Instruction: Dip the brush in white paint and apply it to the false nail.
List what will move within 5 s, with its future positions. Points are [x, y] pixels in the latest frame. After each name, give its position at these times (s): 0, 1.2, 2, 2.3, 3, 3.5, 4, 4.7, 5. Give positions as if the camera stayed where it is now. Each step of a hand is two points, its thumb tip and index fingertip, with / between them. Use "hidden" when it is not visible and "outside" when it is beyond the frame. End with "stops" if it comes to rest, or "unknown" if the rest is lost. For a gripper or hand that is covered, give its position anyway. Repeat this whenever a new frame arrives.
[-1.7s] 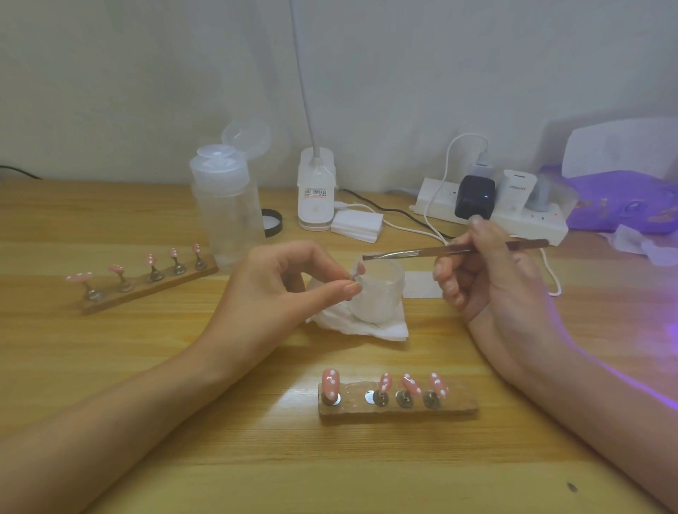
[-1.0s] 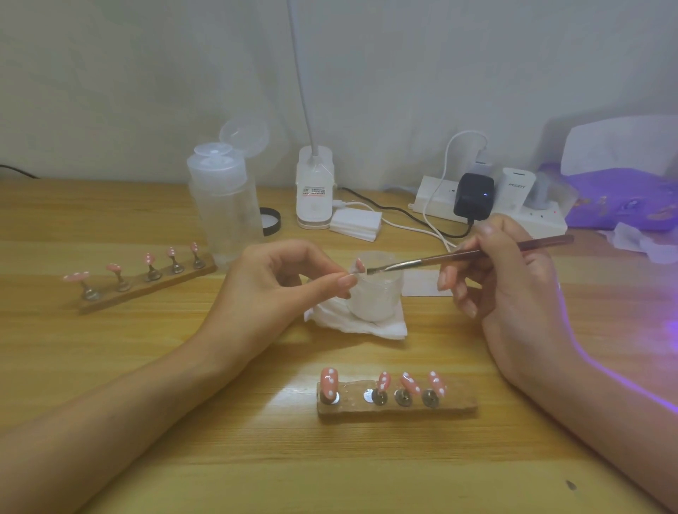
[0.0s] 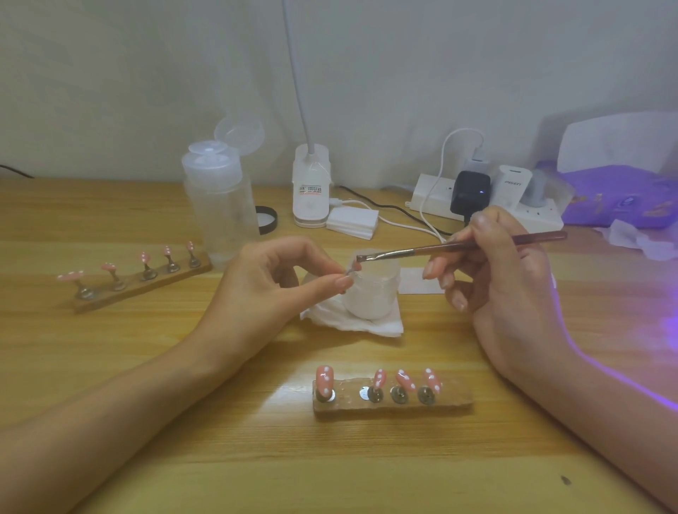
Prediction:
pink dotted false nail on metal stand: [355, 266] [355, 268] [347, 265] [335, 246] [372, 404] [361, 394] [359, 381] stops
pink dotted false nail on metal stand: [378, 383] [378, 383] [378, 383] [378, 383] [378, 383] [378, 383] [378, 383] [388, 412] [336, 242]
left hand: [355, 282]/[343, 283] [351, 282]/[340, 281] [343, 273]/[339, 270] [328, 249]/[333, 246] [396, 411]/[385, 404] [374, 412]/[374, 404] [376, 398]/[373, 393] [392, 388]/[385, 400] [331, 249]/[330, 255]

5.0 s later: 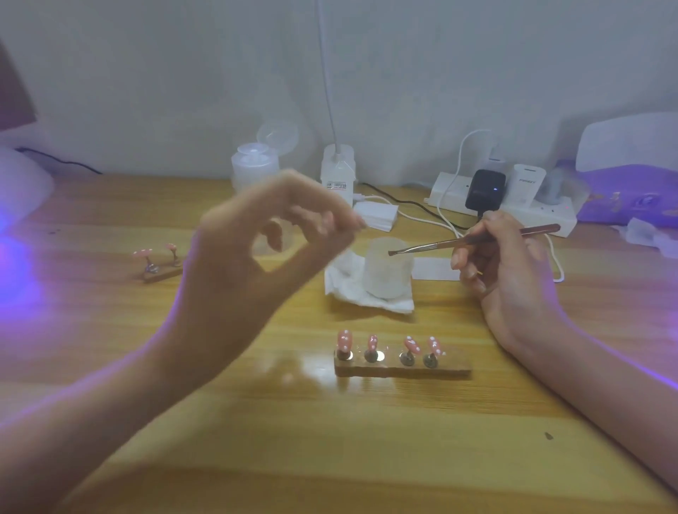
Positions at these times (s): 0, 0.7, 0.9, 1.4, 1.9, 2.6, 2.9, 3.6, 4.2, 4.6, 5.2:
brown-handled nail brush: [474, 240] [479, 219] [454, 224] [452, 224] [468, 233] [454, 231] [453, 232] [458, 232] stops
pink dotted false nail on metal stand: [357, 223] [352, 207] [357, 214] [364, 230] [367, 240] [372, 246] stops
left hand: [352, 229]/[352, 232] [356, 217]/[352, 215] [356, 224]/[358, 222] [364, 237]/[361, 237] [362, 246]/[358, 247] [365, 253]/[353, 258] stops
right hand: [484, 212]/[476, 236] [480, 185]/[478, 221] [437, 199]/[447, 232] [441, 195]/[447, 228] [477, 205]/[469, 230] [466, 201]/[461, 229] [464, 201]/[460, 230] [472, 200]/[463, 228] stops

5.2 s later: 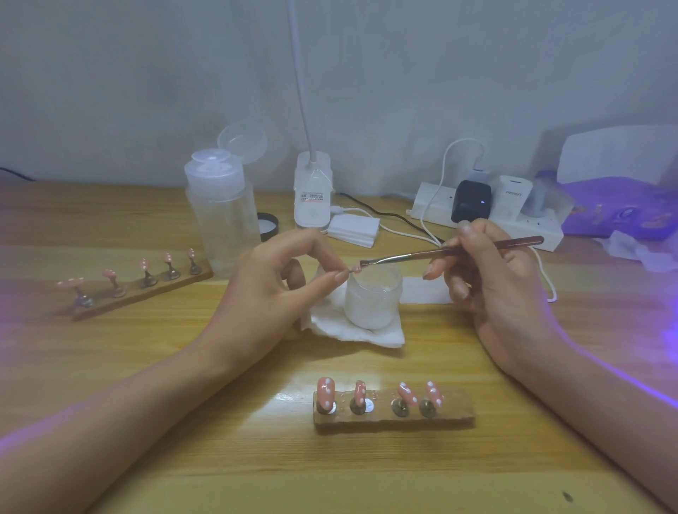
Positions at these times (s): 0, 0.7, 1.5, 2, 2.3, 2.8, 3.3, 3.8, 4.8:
brown-handled nail brush: [451, 251] [448, 254] [450, 251] [457, 257] [454, 259] [457, 258] [506, 231] [542, 245] [444, 257]
right hand: [460, 216]/[460, 249] [456, 220]/[455, 251] [462, 219]/[460, 249] [461, 223]/[461, 254] [455, 227]/[457, 255] [463, 224]/[463, 253] [504, 202]/[504, 229] [514, 233]/[520, 237] [457, 223]/[456, 253]

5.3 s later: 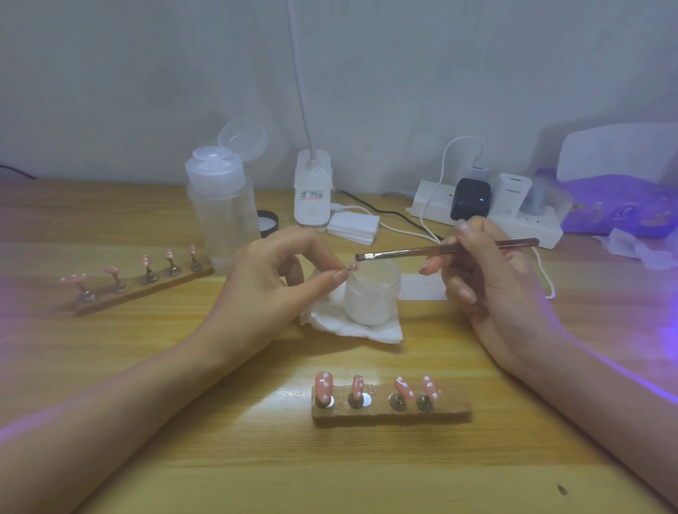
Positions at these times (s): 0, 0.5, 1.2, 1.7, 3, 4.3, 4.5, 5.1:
brown-handled nail brush: [447, 249] [449, 255] [458, 252] [459, 252] [465, 253] stops
pink dotted false nail on metal stand: [353, 267] [353, 267] [291, 200] [412, 388] [374, 390] stops
pink dotted false nail on metal stand: [402, 390] [402, 390] [402, 390] [402, 390] [402, 390] [402, 390] [402, 389] [443, 450]
left hand: [344, 277]/[334, 282] [344, 274]/[334, 284] [289, 212]/[292, 215] [426, 387]/[418, 381] [369, 406]/[370, 393] [391, 431]/[375, 367] [410, 422]/[404, 391] [426, 362]/[426, 393]
right hand: [456, 221]/[459, 248] [453, 227]/[458, 251] [463, 224]/[467, 251] [463, 225]/[468, 250] [468, 225]/[470, 250] [469, 226]/[470, 250] [470, 225]/[471, 250] [473, 222]/[475, 247]

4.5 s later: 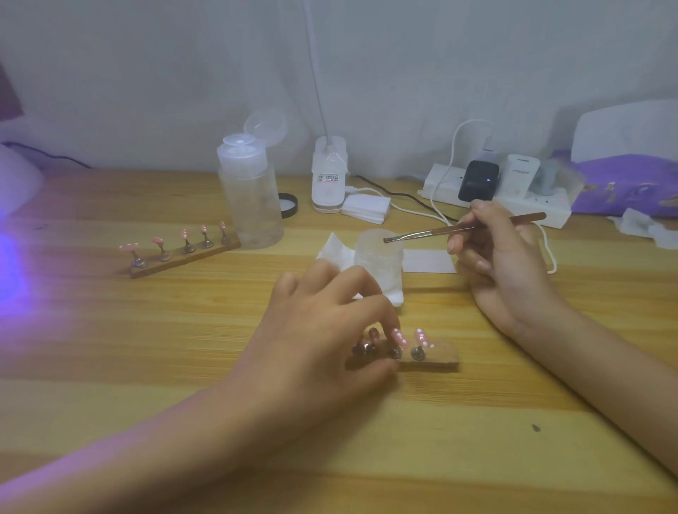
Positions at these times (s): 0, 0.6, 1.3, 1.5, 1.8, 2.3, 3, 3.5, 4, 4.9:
brown-handled nail brush: [465, 227] [468, 226] [445, 215] [431, 218] [443, 221] [457, 223] [448, 222] [447, 225] stops
pink dotted false nail on metal stand: [397, 340] [421, 374] [343, 223] [351, 228] [351, 229] [358, 240] stops
left hand: [402, 365]/[399, 342] [409, 305]/[409, 332] [341, 230]/[348, 227] [344, 236]/[353, 231] [350, 235]/[352, 233] [349, 243]/[344, 245] [352, 246]/[349, 247] [351, 243]/[349, 244] [349, 245]/[346, 246] [355, 246]/[344, 251]
right hand: [471, 202]/[469, 224] [473, 199]/[472, 221] [427, 185]/[433, 221] [405, 199]/[417, 230] [437, 188]/[439, 221] [469, 194]/[463, 217] [462, 191]/[451, 218] [455, 195]/[451, 221] stops

